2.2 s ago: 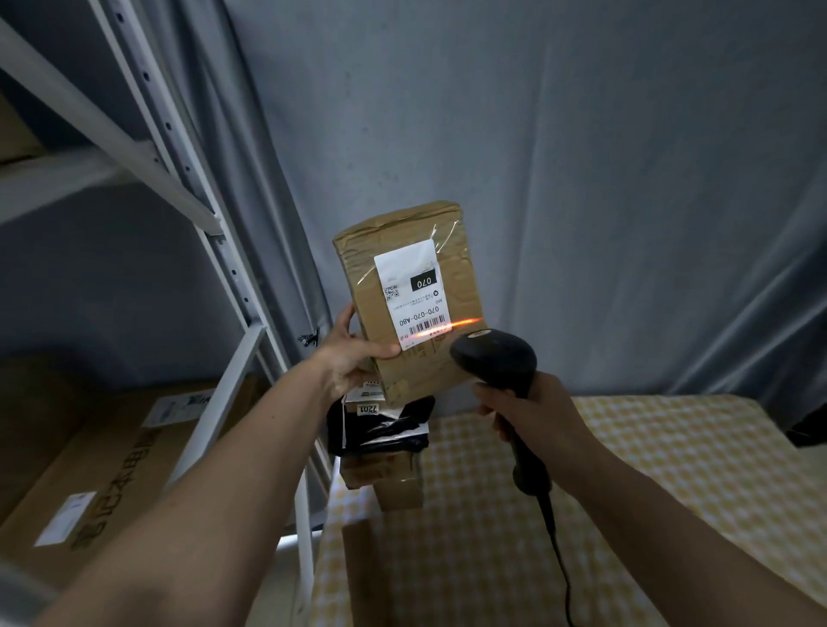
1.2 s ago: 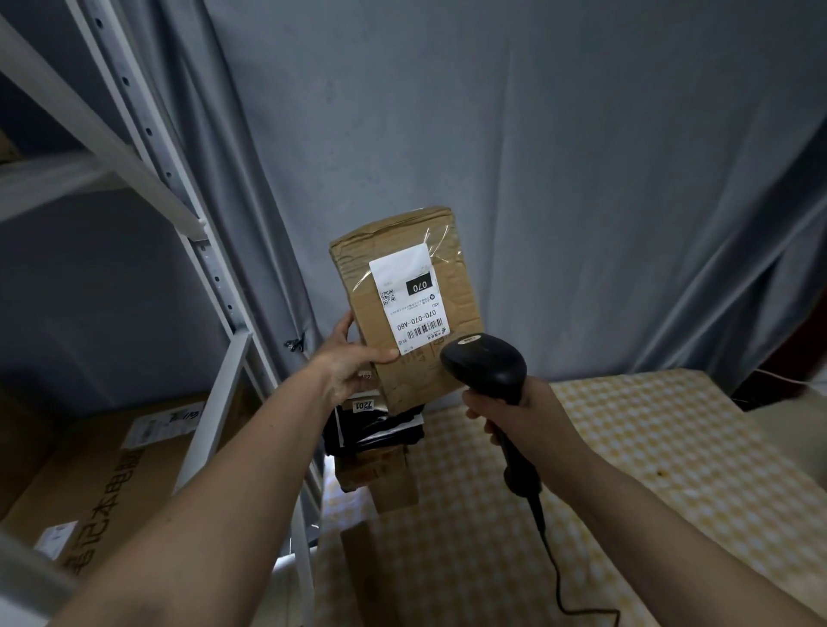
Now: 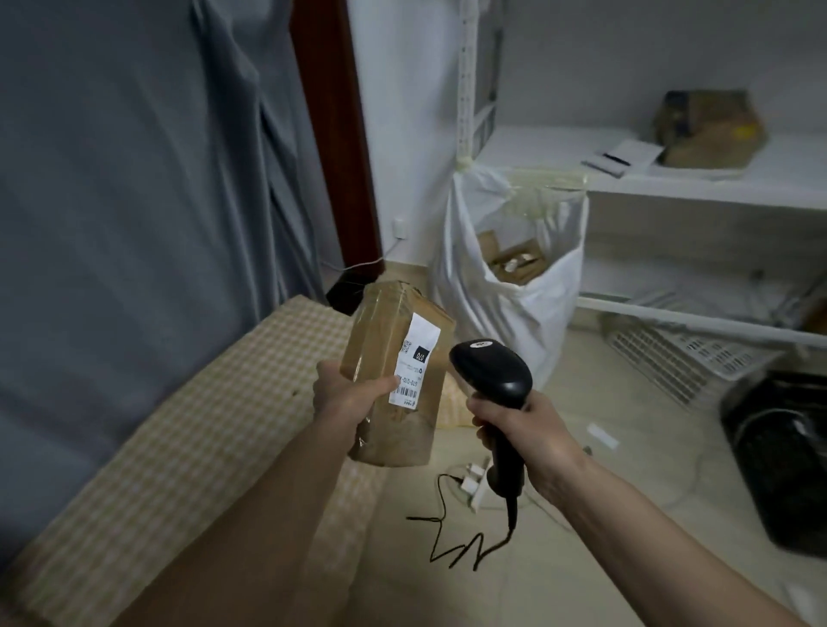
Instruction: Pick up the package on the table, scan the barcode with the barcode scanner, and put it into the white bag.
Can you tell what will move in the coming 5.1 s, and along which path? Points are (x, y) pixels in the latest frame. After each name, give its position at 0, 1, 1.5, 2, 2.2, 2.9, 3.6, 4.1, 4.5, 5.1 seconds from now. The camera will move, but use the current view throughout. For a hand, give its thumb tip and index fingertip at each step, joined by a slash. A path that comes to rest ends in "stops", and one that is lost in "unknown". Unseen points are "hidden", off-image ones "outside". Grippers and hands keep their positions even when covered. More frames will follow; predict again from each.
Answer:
black barcode scanner: (499, 396) (544, 240) (552, 213) (581, 208) (578, 213) (528, 208) (405, 284) (312, 451) (218, 550) outside
wide taped cardboard box labelled 070: (398, 374) (483, 201) (511, 167) (544, 171) (542, 182) (535, 191) hidden hidden hidden hidden
left hand: (398, 378)/(353, 367) (480, 222)/(444, 227) (502, 192)/(471, 189) (541, 208)/(511, 198) (538, 225)/(514, 208) (491, 226)/(482, 226) (347, 377)/(322, 383) outside outside outside
right hand: (466, 405)/(470, 406) (525, 244)/(527, 244) (537, 215)/(537, 216) (567, 212)/(568, 212) (565, 216)/(566, 217) (515, 211)/(519, 211) (397, 300)/(403, 301) (302, 487)/(301, 487) (205, 598)/(214, 595) outside

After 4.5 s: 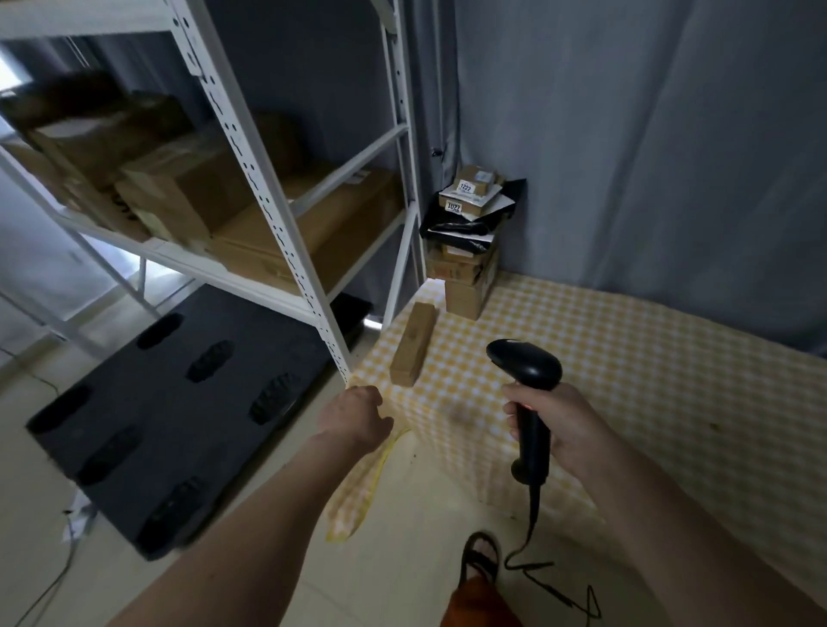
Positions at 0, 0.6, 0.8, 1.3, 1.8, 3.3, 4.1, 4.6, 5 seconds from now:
black barcode scanner: (531, 392) (476, 299) (462, 302) (448, 333) (441, 339) (416, 203) (435, 139) (439, 151) (466, 152)
long narrow cardboard box labelled 150: (413, 343) (413, 343) (413, 343) (416, 334) (406, 340) (387, 215) (354, 82) (363, 92) (404, 121)
left hand: (392, 412)/(381, 396) (405, 346)/(394, 342) (406, 354)/(392, 345) (416, 367)/(396, 352) (397, 358)/(383, 354) (384, 210)/(395, 210) (373, 95)/(348, 81) (379, 104)/(355, 90) (407, 120)/(401, 113)
right hand: (498, 393)/(500, 399) (457, 306)/(461, 306) (444, 302)/(447, 306) (434, 335)/(437, 336) (427, 339)/(429, 341) (394, 211)/(394, 201) (411, 149)/(414, 150) (415, 162)/(418, 157) (439, 158)/(445, 152)

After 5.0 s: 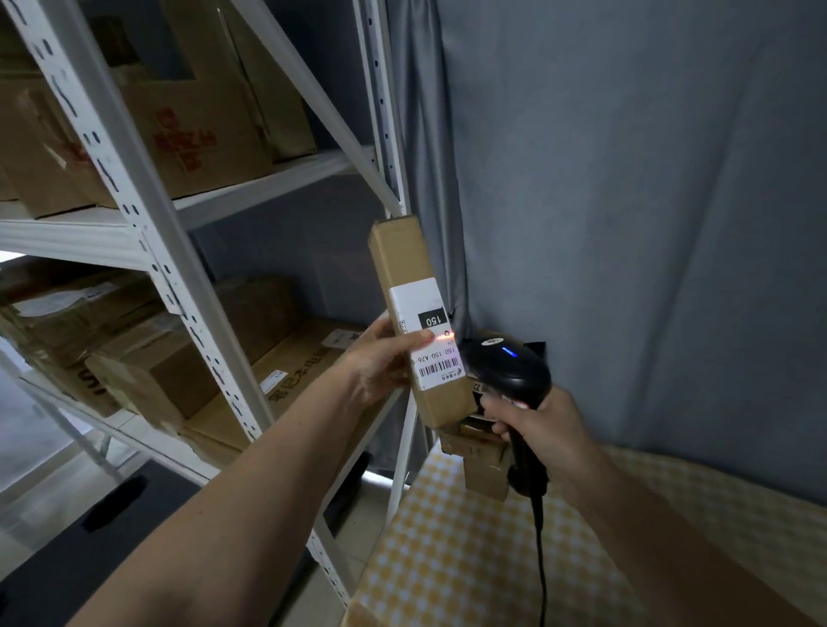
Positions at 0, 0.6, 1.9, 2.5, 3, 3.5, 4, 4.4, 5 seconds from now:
black barcode scanner: (516, 394) (677, 494) hidden hidden hidden hidden hidden hidden outside
long narrow cardboard box labelled 150: (421, 323) (581, 413) outside hidden hidden hidden hidden hidden hidden
left hand: (432, 342)/(421, 326) (581, 418)/(562, 397) unknown
right hand: (480, 402)/(486, 390) (633, 480)/(643, 485) unknown

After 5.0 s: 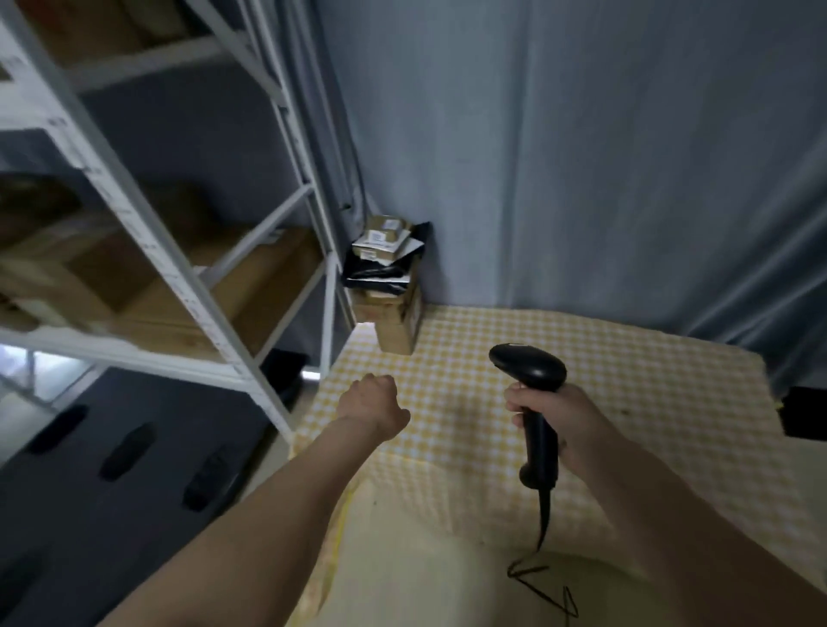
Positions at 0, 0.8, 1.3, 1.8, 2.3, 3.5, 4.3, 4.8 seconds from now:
black barcode scanner: (535, 396) (427, 262) (431, 226) (427, 228) (426, 212) (452, 220) (688, 455) outside
small flat cardboard box labelled 1222: (384, 229) (384, 229) (384, 229) (384, 217) (406, 188) (419, 163) (652, 332) outside
left hand: (405, 407)/(391, 389) (348, 304)/(336, 302) (391, 237)/(357, 224) (404, 234)/(368, 226) (394, 212)/(399, 181) (426, 195)/(420, 178) (667, 359)/(634, 365) outside
right hand: (504, 403)/(506, 399) (407, 268)/(409, 266) (412, 230)/(413, 229) (411, 229)/(413, 230) (408, 210)/(413, 214) (430, 218)/(439, 218) (656, 418)/(670, 428) outside

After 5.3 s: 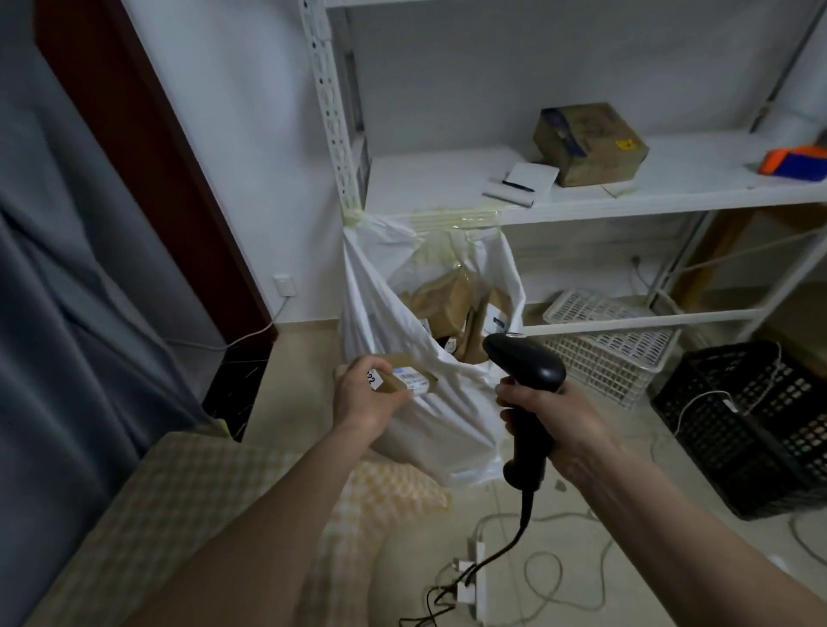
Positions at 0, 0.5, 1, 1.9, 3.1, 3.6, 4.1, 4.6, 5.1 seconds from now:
black barcode scanner: (530, 392) (499, 309) (495, 266) (371, 319) hidden hidden hidden hidden hidden
small flat cardboard box labelled 1222: (398, 378) (388, 300) (436, 275) (413, 311) stops
left hand: (407, 397)/(395, 375) (398, 315)/(390, 302) (440, 268)/(429, 271) (313, 387)/(291, 396) unknown
right hand: (495, 396)/(501, 389) (478, 314)/(482, 310) (481, 275)/(481, 272) (359, 339)/(367, 340) unknown

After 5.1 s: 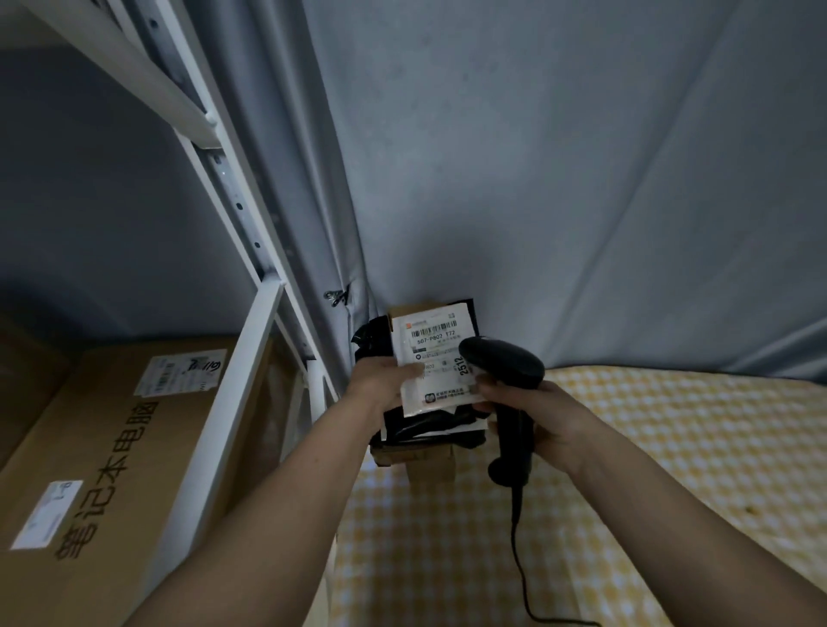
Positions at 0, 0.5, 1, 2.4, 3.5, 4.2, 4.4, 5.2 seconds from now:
black barcode scanner: (510, 393) (568, 396) (603, 410) hidden hidden hidden hidden outside
flat white labelled mailer: (437, 358) (454, 324) (480, 331) outside hidden hidden hidden hidden
left hand: (423, 375)/(414, 371) (431, 348)/(428, 324) (449, 350)/(444, 323) outside outside outside outside outside
right hand: (478, 395)/(474, 385) (525, 401)/(527, 397) (553, 413)/(551, 407) outside unknown

